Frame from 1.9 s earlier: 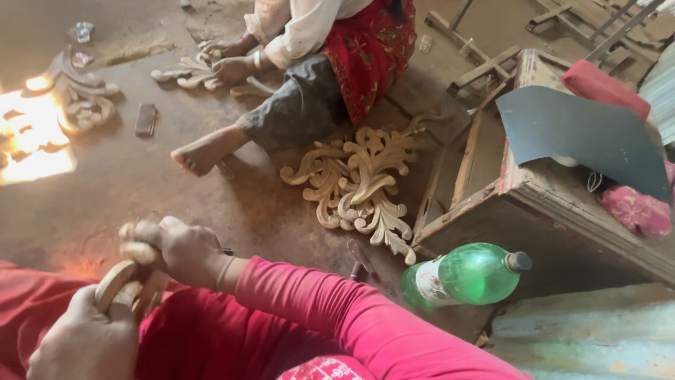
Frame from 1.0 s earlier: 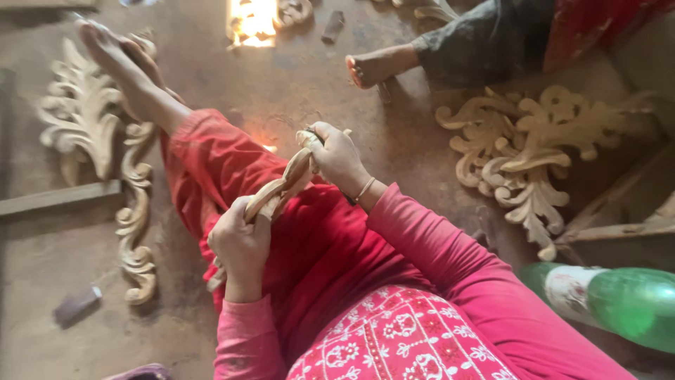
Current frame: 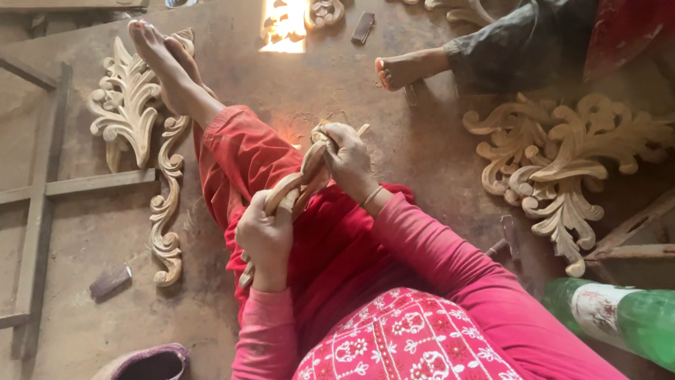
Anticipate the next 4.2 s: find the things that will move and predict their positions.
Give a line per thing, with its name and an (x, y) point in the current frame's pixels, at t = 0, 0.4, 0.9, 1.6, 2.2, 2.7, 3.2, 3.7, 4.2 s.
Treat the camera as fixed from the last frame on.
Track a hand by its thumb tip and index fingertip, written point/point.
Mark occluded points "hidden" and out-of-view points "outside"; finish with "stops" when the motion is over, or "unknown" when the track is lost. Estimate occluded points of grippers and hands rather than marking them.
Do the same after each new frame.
carved wooden leaf ornament: (294, 190) (296, 191) (300, 188) (302, 177) (302, 174) (305, 183) (310, 181) (307, 184) (300, 172)
dark folded sandpaper strip: hidden (330, 143) (324, 136) (336, 199) (337, 196) (339, 183) (347, 187) (336, 178) (339, 187)
left hand: (289, 193)/(281, 197) (287, 196)/(279, 197) (300, 185)/(276, 161) (297, 179)/(289, 169) (300, 179)/(293, 173) (302, 183)/(297, 178) (309, 186)/(304, 187) (304, 186)/(301, 185) (298, 177)/(292, 171)
right hand: (324, 140)/(324, 130) (328, 134)/(324, 131) (317, 141)/(320, 126) (315, 152)/(302, 135) (324, 165)/(311, 141) (330, 163)/(311, 137) (335, 174)/(319, 137) (333, 175)/(311, 136) (335, 182)/(317, 141)

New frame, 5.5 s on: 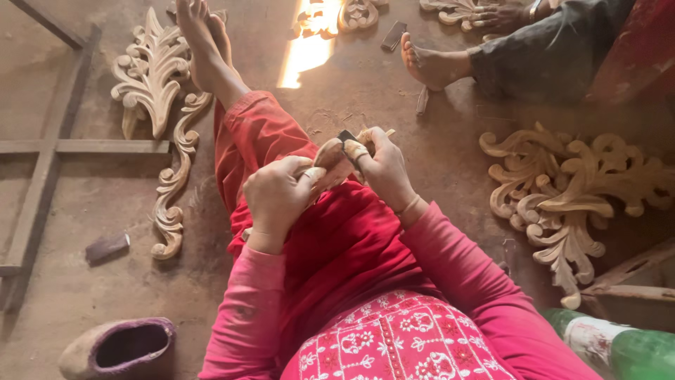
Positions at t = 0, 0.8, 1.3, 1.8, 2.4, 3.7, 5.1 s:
dark folded sandpaper strip: (350, 148) (354, 153) (350, 162) (347, 171) (352, 164) (350, 157) (341, 159)
right hand: (349, 147)/(356, 146) (341, 152)/(347, 155) (337, 162)/(337, 159) (350, 164)/(344, 139) (355, 179)/(342, 159) (360, 168)/(359, 149) (348, 174)/(348, 147)

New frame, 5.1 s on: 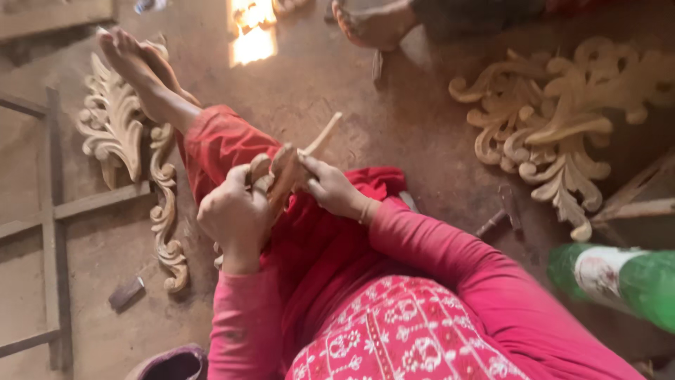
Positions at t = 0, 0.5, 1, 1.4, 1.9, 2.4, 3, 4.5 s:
carved wooden leaf ornament: (276, 182) (272, 185) (267, 191) (268, 184) (282, 188) (272, 189) (283, 162) (261, 167)
dark folded sandpaper strip: (301, 158) (324, 188) (324, 185) (318, 175) (328, 174) (312, 161) (293, 144) (283, 148)
left hand: (265, 170)/(254, 169) (265, 173)/(253, 176) (261, 180)/(249, 183) (256, 178)/(249, 184) (269, 187)/(262, 192) (275, 174)/(270, 183) (280, 153)/(275, 156) (278, 152)/(277, 143)
right hand: (312, 171)/(303, 144) (312, 173)/(296, 156) (304, 156)/(288, 158) (303, 169)/(288, 162) (321, 178)/(299, 143) (312, 183)/(303, 169) (297, 168)/(282, 143) (283, 163)/(268, 139)

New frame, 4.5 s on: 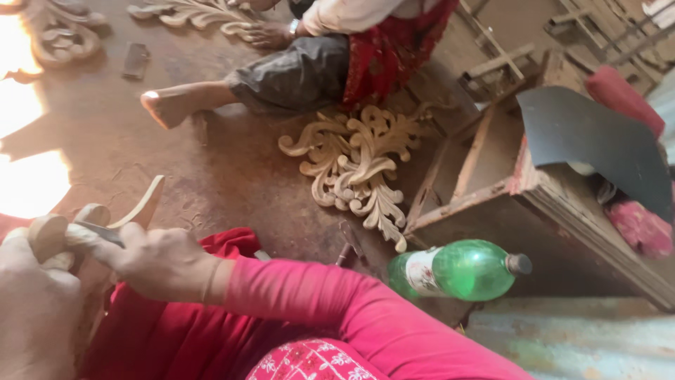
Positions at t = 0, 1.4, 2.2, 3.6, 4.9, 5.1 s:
carved wooden leaf ornament: (76, 264) (80, 294) (110, 292) (60, 308) (67, 312) (72, 302)
dark folded sandpaper strip: (103, 233) (141, 276) (165, 287) (157, 273) (99, 294) (112, 288)
left hand: (103, 236)/(99, 225) (41, 291)/(24, 248) (92, 291)/(67, 254) outside (22, 304)/(46, 278) (26, 297)/(52, 275)
right hand: (107, 253)/(77, 227) (93, 238)/(56, 260) (123, 247)/(86, 248) (163, 281)/(138, 273) (104, 318)/(70, 307) (90, 330)/(52, 323)

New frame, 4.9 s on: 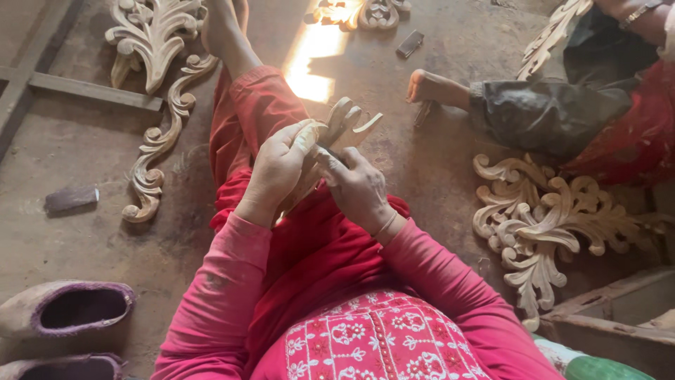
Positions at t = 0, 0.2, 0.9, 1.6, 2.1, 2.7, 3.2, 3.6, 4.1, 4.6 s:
carved wooden leaf ornament: (319, 153) (322, 150) (330, 154) (343, 143) (337, 139) (346, 151) (353, 138) (346, 142) (347, 135) (343, 152)
dark folded sandpaper strip: (334, 157) (342, 159) (369, 166) (352, 164) hidden hidden (413, 179) (404, 178) (402, 169) (399, 166)
left hand: (310, 132)/(323, 127) (312, 129)/(324, 128) (322, 136)/(331, 127) (339, 147)/(340, 142) (330, 137)/(335, 140) (333, 125)/(333, 103) (354, 132)/(356, 119) (348, 121)/(350, 120) (342, 117)/(349, 122) (340, 118)/(347, 124)
right hand: (326, 173)/(319, 153) (319, 173)/(311, 153) (363, 164)/(362, 141) (338, 173)/(336, 147) (334, 157)/(322, 147) (367, 150)/(365, 144) (352, 149)/(357, 145) (348, 150)/(347, 146) (342, 147)/(342, 146) (344, 152)/(339, 141)

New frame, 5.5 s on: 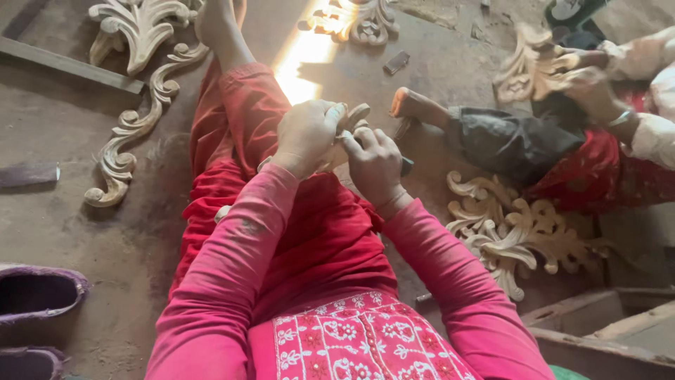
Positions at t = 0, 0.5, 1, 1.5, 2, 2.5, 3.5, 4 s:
carved wooden leaf ornament: (340, 142) (334, 146) (340, 128) (340, 137) (340, 144) (316, 141) (330, 137) (331, 145)
dark folded sandpaper strip: (404, 166) (401, 165) (396, 156) (402, 157) (407, 157) (341, 149) (382, 179) (384, 188)
left hand: (342, 106)/(342, 124) (350, 111)/(349, 124) (348, 106)/(349, 113) (354, 127)/(356, 121) (354, 106)/(351, 107) (313, 113)/(321, 109) (328, 120)/(312, 124) (328, 124)/(315, 123)
right hand: (354, 147)/(347, 137) (348, 148)/(344, 143) (345, 146)/(342, 137) (333, 155)/(331, 149) (357, 137)/(355, 138) (341, 156)/(338, 147) (338, 148)/(338, 144) (334, 152)/(339, 150)

